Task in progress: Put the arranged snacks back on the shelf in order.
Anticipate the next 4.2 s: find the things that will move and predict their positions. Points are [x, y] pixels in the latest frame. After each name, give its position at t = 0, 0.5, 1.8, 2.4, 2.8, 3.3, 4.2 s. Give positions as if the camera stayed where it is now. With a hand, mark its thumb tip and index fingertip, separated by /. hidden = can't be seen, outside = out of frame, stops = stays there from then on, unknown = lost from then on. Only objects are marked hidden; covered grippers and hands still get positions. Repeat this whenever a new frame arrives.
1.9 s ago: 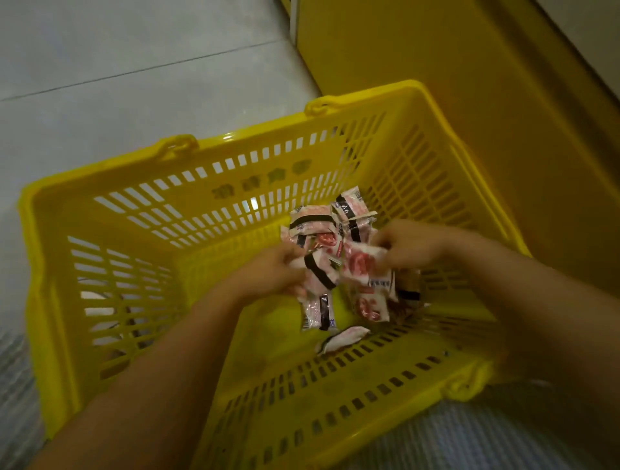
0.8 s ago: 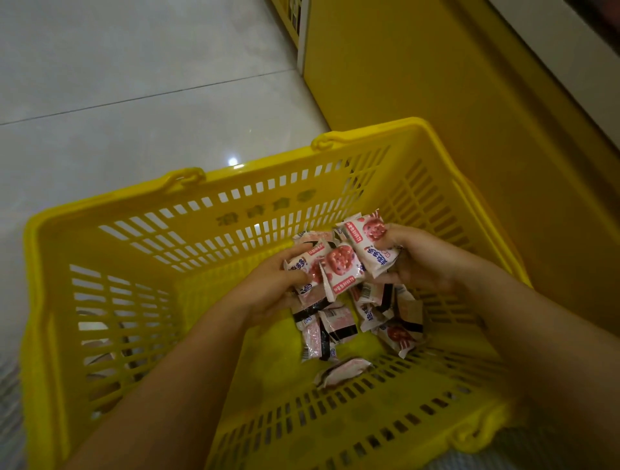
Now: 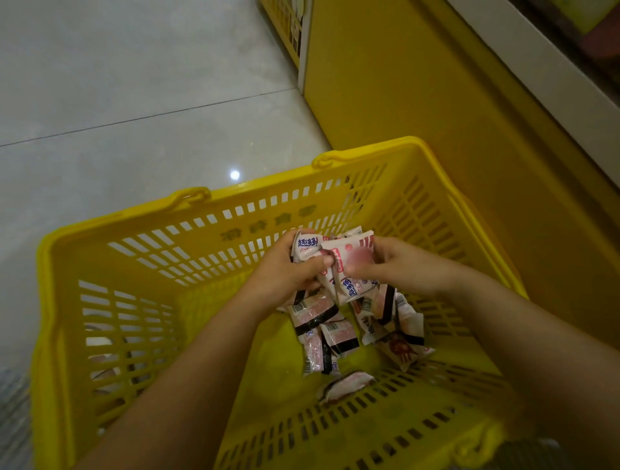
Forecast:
bunch of pink and white snack packets: [334, 262] [339, 258] [279, 284] [259, 290] [258, 294] [252, 290] [250, 292]
bunch of pink and white snack packets: hidden hidden [373, 298] [317, 313] [302, 338] [303, 305] [297, 294]
left hand: [331, 258]/[322, 238] [319, 236]/[328, 244] [293, 280]/[262, 255] [270, 284]/[238, 258] [270, 290]/[239, 264] [265, 287]/[232, 262] [263, 288]/[230, 263]
right hand: [340, 271]/[333, 255] [334, 255]/[330, 256] [368, 303]/[373, 287] [330, 312]/[316, 302] [309, 343]/[302, 307] [324, 304]/[307, 283] [311, 298]/[318, 303]

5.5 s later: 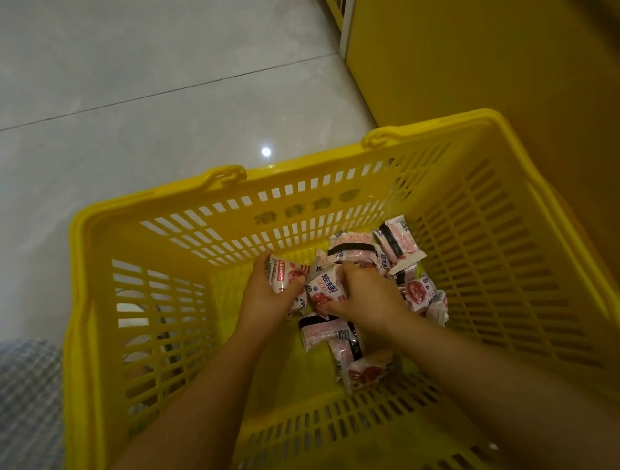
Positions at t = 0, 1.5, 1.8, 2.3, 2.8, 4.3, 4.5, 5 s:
bunch of pink and white snack packets: [327, 289] [333, 286] [329, 287] [325, 310] [333, 302] hidden hidden hidden
left hand: [301, 275]/[267, 247] [301, 275]/[268, 245] [300, 273]/[267, 246] [297, 276]/[259, 242] [298, 303]/[266, 259] unknown
right hand: [321, 303]/[337, 278] [358, 284]/[345, 285] [337, 315]/[333, 271] [328, 333]/[313, 288] [333, 323]/[330, 257] unknown

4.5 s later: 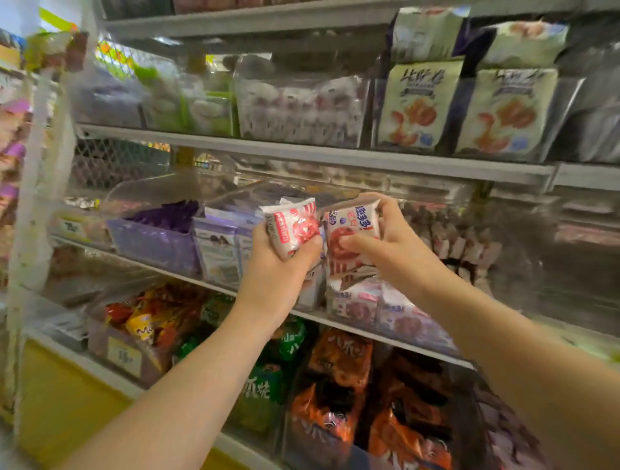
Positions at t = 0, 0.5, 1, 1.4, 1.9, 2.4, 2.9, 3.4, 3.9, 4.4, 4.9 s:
bunch of pink and white snack packets: [293, 227] [291, 220] [295, 229] [292, 228] [301, 220] [442, 236] [399, 258] [388, 251] [381, 256] stops
bunch of pink and white snack packets: [351, 239] [361, 248] [361, 251] [357, 249] [358, 252] hidden hidden hidden hidden hidden [343, 246]
left hand: [320, 238]/[295, 220] [313, 231]/[288, 211] [317, 241]/[297, 220] [314, 240]/[294, 218] [322, 232]/[306, 209] [450, 269]/[450, 216] [385, 259]/[390, 232] [363, 264]/[386, 233] [365, 259]/[383, 226] [354, 252]/[379, 227] [197, 339]/[212, 329]
right hand: [341, 241]/[350, 202] [340, 243]/[361, 217] [354, 269]/[335, 243] [348, 253]/[345, 228] [362, 259]/[350, 236] [444, 263]/[428, 200] [395, 276]/[399, 228] [387, 260]/[387, 231] [383, 275]/[375, 235] [382, 264]/[384, 228] [224, 355]/[223, 345]

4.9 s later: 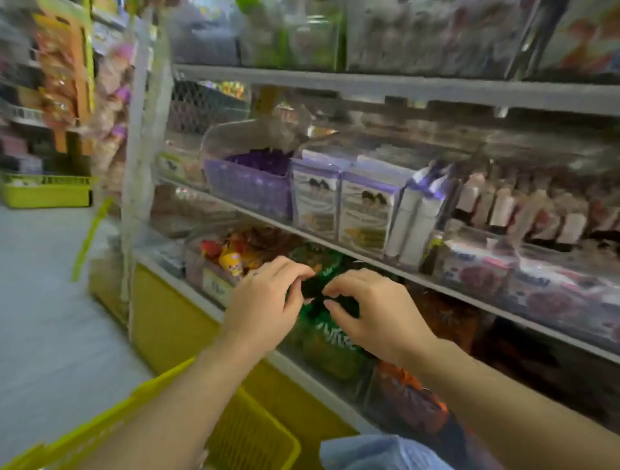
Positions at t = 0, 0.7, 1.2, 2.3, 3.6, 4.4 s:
left hand: [298, 281]/[311, 274] outside outside outside outside outside
right hand: [325, 302]/[321, 292] outside outside outside outside outside

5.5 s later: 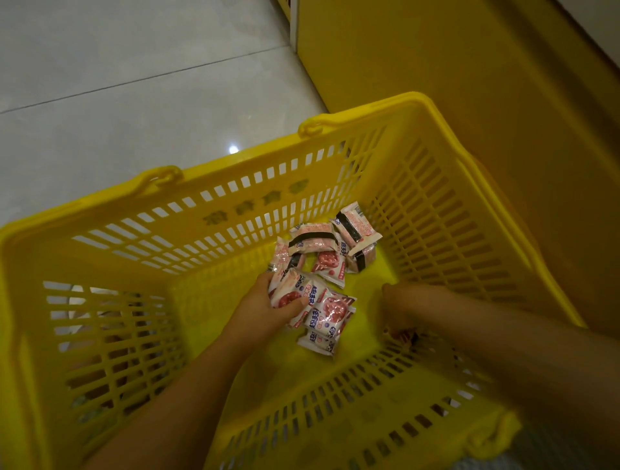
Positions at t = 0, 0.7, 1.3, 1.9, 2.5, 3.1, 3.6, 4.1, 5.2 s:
bunch of pink and white snack packets: [295, 294] [269, 277] [270, 274] [272, 273] [339, 181] hidden hidden hidden hidden
bunch of pink and white snack packets: [327, 321] [321, 330] [330, 340] [324, 293] [442, 212] hidden hidden hidden hidden
left hand: [307, 297]/[289, 275] [282, 282]/[259, 260] [282, 278]/[256, 257] [280, 277]/[255, 255] [364, 184]/[317, 152] unknown
right hand: [392, 333]/[388, 303] [334, 340]/[319, 308] [341, 356]/[329, 316] [327, 302]/[316, 256] [405, 239]/[423, 201] unknown

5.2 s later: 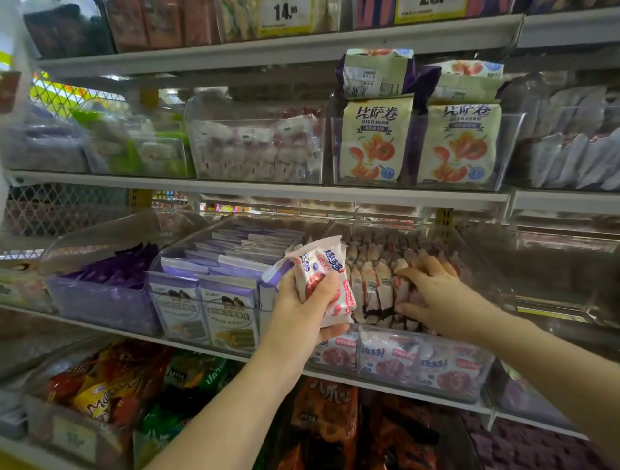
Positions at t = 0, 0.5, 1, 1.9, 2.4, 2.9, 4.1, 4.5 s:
bunch of pink and white snack packets: [322, 279] [398, 270] [495, 247] [455, 279] [509, 254] [403, 264] hidden hidden
bunch of pink and white snack packets: [407, 289] [456, 312] [456, 312] hidden hidden hidden hidden hidden
left hand: [341, 277]/[329, 262] [400, 257]/[430, 268] [487, 230]/[482, 268] [478, 330]/[445, 277] [474, 305]/[472, 277] [360, 284]/[363, 266] outside outside
right hand: [392, 305]/[394, 265] [440, 305]/[422, 206] [496, 273]/[483, 221] [440, 296]/[441, 256] [493, 265]/[471, 241] [397, 279]/[382, 214] outside outside

